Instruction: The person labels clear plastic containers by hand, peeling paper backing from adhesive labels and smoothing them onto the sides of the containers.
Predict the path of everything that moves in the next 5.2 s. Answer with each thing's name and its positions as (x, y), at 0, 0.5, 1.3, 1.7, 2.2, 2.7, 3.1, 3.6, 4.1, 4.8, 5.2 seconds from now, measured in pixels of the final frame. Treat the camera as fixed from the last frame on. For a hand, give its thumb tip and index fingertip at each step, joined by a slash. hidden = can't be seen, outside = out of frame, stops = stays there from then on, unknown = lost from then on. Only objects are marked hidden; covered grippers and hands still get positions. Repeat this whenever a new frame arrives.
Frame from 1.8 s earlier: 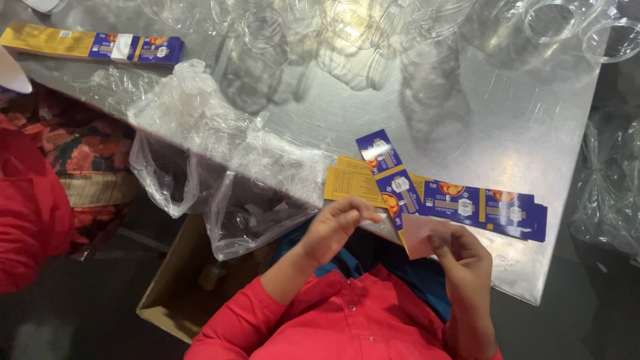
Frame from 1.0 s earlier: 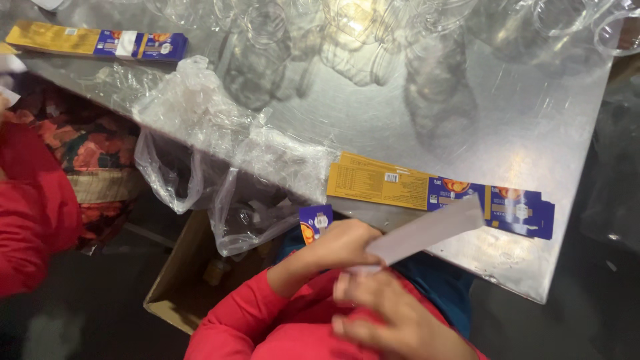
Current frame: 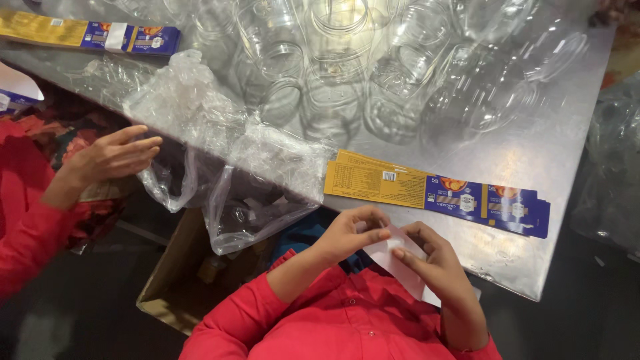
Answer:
purple and yellow cracker label: (402, 264) (397, 262) (404, 248) (397, 254) (385, 254) (401, 251) (398, 225) (509, 260) (459, 293) (397, 281) (393, 169)
clear plastic jar: (335, 100) (335, 100) (335, 100) (335, 100) (335, 100) (335, 100) (335, 100) (335, 100) (378, 287) (378, 284) (420, 185)
left hand: (388, 237)/(389, 227) (388, 230)/(390, 227) (353, 218)/(356, 211) (347, 201)/(353, 199) (358, 214)/(362, 210) (268, 188)/(270, 182) (384, 217)/(389, 184) (307, 42)/(312, 39) (376, 251)/(397, 248) (345, 285)/(393, 239) (377, 202)/(360, 140)
right hand: (397, 254)/(397, 243) (402, 246)/(396, 242) (413, 238)/(410, 229) (406, 242)/(402, 234) (393, 238)/(388, 231) (410, 235)/(404, 228) (401, 232)/(401, 219) (499, 278)/(501, 258) (452, 288)/(440, 272) (421, 283)/(405, 265) (417, 245)/(434, 217)

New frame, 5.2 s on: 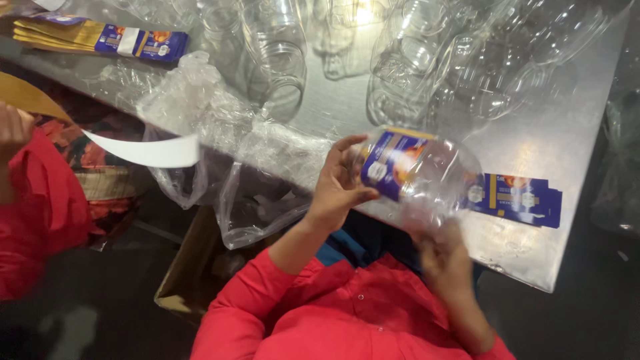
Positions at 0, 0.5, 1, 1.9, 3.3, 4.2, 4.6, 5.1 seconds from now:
purple and yellow cracker label: (395, 165) (431, 189) (428, 208) hidden hidden hidden hidden hidden
clear plastic jar: (420, 180) (426, 188) (423, 207) hidden hidden hidden hidden hidden
purple and yellow cracker label: (480, 193) (480, 193) (480, 193) (480, 193) (428, 215) (405, 260) (406, 254) (399, 258)
left hand: (377, 197)/(361, 137) (419, 219)/(394, 162) (415, 214)/(401, 172) (296, 207)/(284, 190) (402, 267)/(410, 237) (393, 243)/(398, 223) (376, 215)/(383, 219) (387, 229)/(392, 221)
right hand: (422, 241)/(439, 213) (399, 250)/(423, 239) (435, 208)/(450, 208) (409, 226)/(421, 201) (444, 249)/(444, 243) (404, 253)/(405, 236) (420, 251)/(416, 237) (403, 246)/(401, 235)

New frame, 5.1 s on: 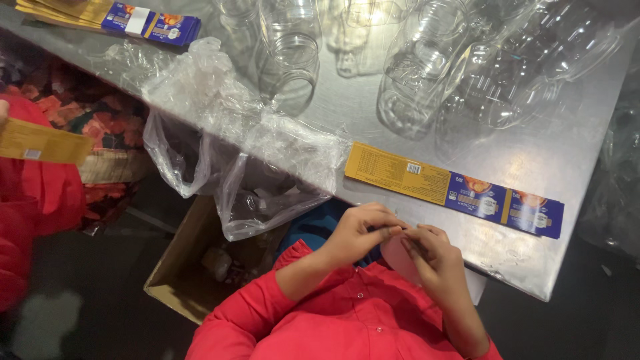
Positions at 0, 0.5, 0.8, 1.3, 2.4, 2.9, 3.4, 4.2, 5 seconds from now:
purple and yellow cracker label: (405, 258) (420, 252) (402, 251) (406, 231) (417, 283) (414, 272) (409, 183) (432, 205) (434, 205)
clear plastic jar: (410, 90) (410, 90) (410, 90) (410, 90) (401, 282) (403, 278) (415, 178) (429, 205) (430, 204)
left hand: (394, 228)/(400, 221) (275, 183)/(279, 180) (338, 226)/(344, 204) (372, 164)/(362, 119) (363, 270)/(412, 231) (366, 275)/(410, 225) (396, 206)/(348, 133) (401, 200)/(399, 166) (410, 214)/(395, 166)
right hand: (408, 246)/(406, 235) (436, 248)/(428, 238) (409, 234)/(402, 224) (430, 239)/(422, 223) (430, 268)/(423, 261) (432, 270)/(423, 251) (402, 259)/(406, 235) (437, 235)/(442, 232) (437, 236)/(444, 236)

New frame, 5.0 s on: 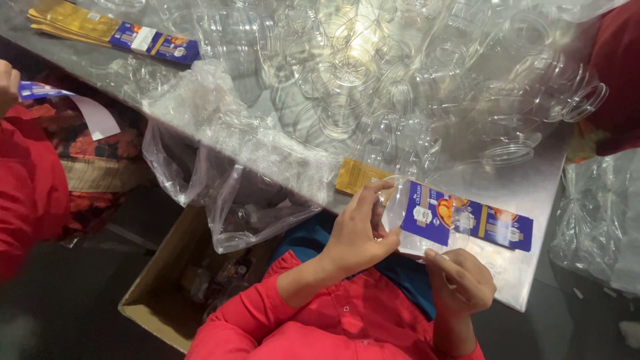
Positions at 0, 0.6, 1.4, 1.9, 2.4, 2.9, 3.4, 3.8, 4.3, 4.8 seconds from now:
purple and yellow cracker label: (425, 218) (418, 213) (386, 197) (192, 270) hidden hidden hidden hidden hidden hidden
clear plastic jar: (422, 215) (413, 211) (376, 194) (174, 267) hidden hidden hidden hidden hidden hidden
purple and yellow cracker label: (462, 213) (462, 213) (462, 213) (404, 236) (397, 256) (396, 261) stops
left hand: (403, 225)/(390, 180) (400, 211)/(387, 188) (351, 212)/(324, 166) (219, 213)/(179, 185) (371, 357)/(412, 334) (386, 353)/(420, 338) (383, 356)/(414, 348) (386, 342)/(419, 337) (384, 354)/(417, 344) outside/(399, 357)
right hand: (427, 248)/(434, 247) (424, 235)/(431, 229) (395, 242)/(431, 214) (492, 238)/(522, 232) (484, 255)/(498, 243) (482, 258)/(490, 246) (477, 260)/(483, 248) (479, 263)/(486, 250) stops

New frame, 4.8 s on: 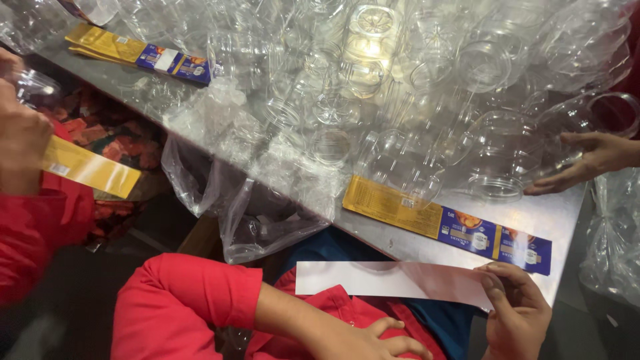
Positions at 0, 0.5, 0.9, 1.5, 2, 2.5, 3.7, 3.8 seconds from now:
purple and yellow cracker label: (400, 280) (423, 281) (454, 283) (445, 290) (408, 315) (411, 317) (474, 281) (449, 280)
left hand: outside outside outside outside (426, 297)/(425, 275) (411, 274)/(415, 259) (383, 261)/(380, 258) (389, 268)/(387, 259)
right hand: (487, 282)/(493, 273) (523, 291)/(530, 283) (563, 315)/(555, 299) (536, 292)/(542, 286) (425, 289)/(435, 269) (418, 286)/(415, 276) (572, 307)/(632, 315) (528, 291)/(574, 287)

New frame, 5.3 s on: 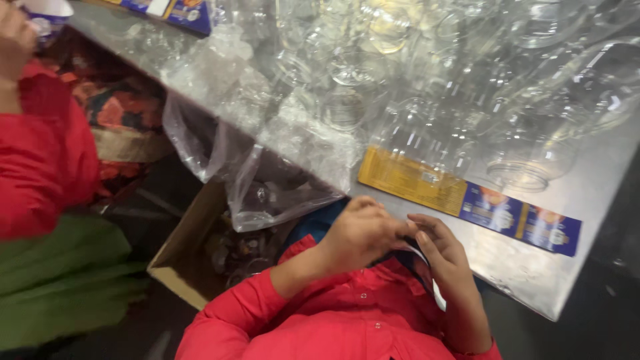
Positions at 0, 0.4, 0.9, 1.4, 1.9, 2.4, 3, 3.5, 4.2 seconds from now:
purple and yellow cracker label: (422, 265) (460, 287) (438, 268) (406, 288) (394, 247) (433, 190) (439, 240) (433, 209) (432, 227)
clear plastic jar: (425, 140) (425, 140) (392, 287) (396, 288) (399, 264) (440, 183) (445, 242) (433, 199) (428, 227)
left hand: (397, 247)/(406, 227) (379, 166)/(357, 124) (388, 245)/(414, 227) (354, 284)/(409, 240) (360, 256)/(396, 200) (417, 213)/(389, 150) (397, 268)/(404, 181) (418, 235)/(398, 176) (416, 215)/(411, 184)
right hand: (420, 241)/(411, 224) (472, 274)/(471, 251) (460, 268)/(467, 248) (424, 292)/(416, 276) (428, 298)/(426, 259) (408, 253)/(433, 235) (444, 248)/(467, 230) (401, 271)/(410, 264) (424, 243)/(446, 245)

